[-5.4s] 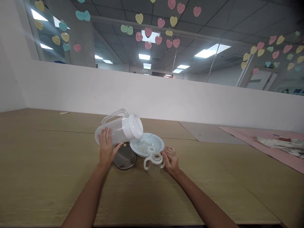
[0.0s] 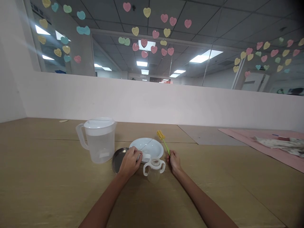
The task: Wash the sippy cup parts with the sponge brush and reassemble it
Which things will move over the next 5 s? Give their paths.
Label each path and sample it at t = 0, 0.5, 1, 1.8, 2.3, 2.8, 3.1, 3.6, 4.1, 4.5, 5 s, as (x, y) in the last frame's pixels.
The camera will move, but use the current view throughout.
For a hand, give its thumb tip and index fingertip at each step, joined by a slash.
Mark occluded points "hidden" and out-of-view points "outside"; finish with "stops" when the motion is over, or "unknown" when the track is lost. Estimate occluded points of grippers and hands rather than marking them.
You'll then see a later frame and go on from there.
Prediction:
yellow sponge brush with green handle: (164, 142) (164, 142) (162, 142) (166, 134) (151, 148) (151, 149) (152, 145) (148, 152) (151, 154) (149, 150) (152, 150)
straw with white weighted ball: hidden hidden (135, 155) (133, 150) (133, 149) (132, 148) (132, 145) (132, 145) (131, 145) (132, 145) (122, 146)
left hand: (141, 156)/(142, 156) (137, 155)/(142, 152) (135, 156)/(137, 153) (137, 150)/(131, 142) (139, 150)/(134, 141) (137, 149)/(135, 141) (134, 147)/(129, 140) (132, 146)/(130, 141) (132, 146)/(130, 141) (132, 147)/(129, 142) (119, 142)/(117, 140)
right hand: (171, 151)/(169, 154) (170, 150)/(168, 154) (170, 150)/(168, 154) (174, 149)/(171, 150) (163, 151)/(164, 158) (162, 152)/(165, 161) (163, 151)/(164, 157) (160, 154)/(161, 157) (161, 154)/(163, 158) (160, 154)/(161, 158) (163, 152)/(163, 155)

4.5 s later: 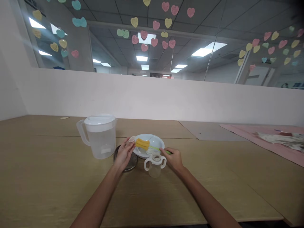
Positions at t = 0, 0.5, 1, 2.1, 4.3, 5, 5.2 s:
yellow sponge brush with green handle: (150, 146) (153, 146) (162, 135) (159, 137) hidden (161, 145) (162, 146)
straw with white weighted ball: (133, 141) (122, 142) (123, 146) (127, 164) stops
clear dome cap: hidden hidden (142, 149) hidden (124, 143) (121, 149) (121, 150)
left hand: (133, 143)/(130, 138) (119, 138)/(118, 136) (125, 146)/(122, 143) unknown
right hand: (161, 150)/(161, 153) (163, 148)/(164, 151) (172, 142)/(172, 143) (169, 144)/(169, 144) unknown

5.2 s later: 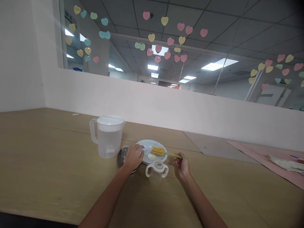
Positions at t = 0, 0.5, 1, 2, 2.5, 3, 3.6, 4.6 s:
yellow sponge brush with green handle: (165, 153) (165, 153) (163, 147) (160, 148) (161, 149) (163, 151) (167, 152) (162, 155)
white screw collar ring: (152, 156) (152, 156) (152, 156) (152, 156) (152, 156) (152, 156) (152, 156) (145, 156)
clear silicone spout: hidden (144, 156) (148, 149) (142, 152) (141, 148) (131, 154) hidden hidden
left hand: (141, 152)/(143, 149) (147, 154)/(148, 156) (148, 150)/(142, 148) (149, 152)/(146, 151) (143, 151)/(143, 145) (129, 151)/(133, 153) (129, 154)/(133, 155) (148, 157)/(146, 155)

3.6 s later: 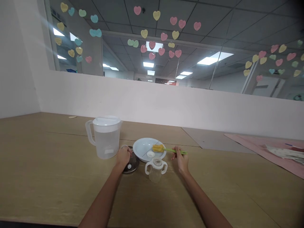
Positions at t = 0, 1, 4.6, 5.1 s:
white screw collar ring: (151, 154) (144, 154) hidden (126, 158)
left hand: (128, 153)/(132, 155) (147, 155)/(145, 154) (132, 154)/(127, 151) (145, 152)/(144, 149)

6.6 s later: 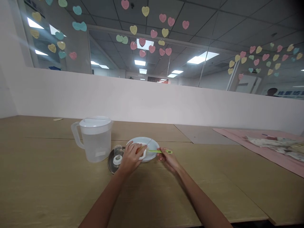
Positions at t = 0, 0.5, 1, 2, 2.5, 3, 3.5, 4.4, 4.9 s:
yellow sponge brush with green handle: (152, 151) (166, 142) hidden hidden (161, 161) stops
clear sippy cup with white handles: (138, 153) (132, 149) (150, 160) (151, 167) (150, 170) stops
straw with white weighted ball: (122, 165) (122, 165) (122, 165) (122, 165) (122, 165) (122, 157) (121, 149) (134, 146) (132, 146)
thin wire straw brush: (149, 142) (149, 142) (149, 142) (149, 142) (149, 142) (135, 151) (145, 151) (140, 125) (136, 129)
left hand: (140, 154)/(147, 146) (135, 149)/(135, 139) (151, 166)/(145, 151) (154, 169)/(151, 156) (123, 150)/(124, 151) (122, 157)/(124, 155) (121, 150)/(119, 147) (137, 147)/(139, 144) (137, 147)/(138, 145)
right hand: (161, 147)/(158, 149) (178, 142)/(176, 146) unknown

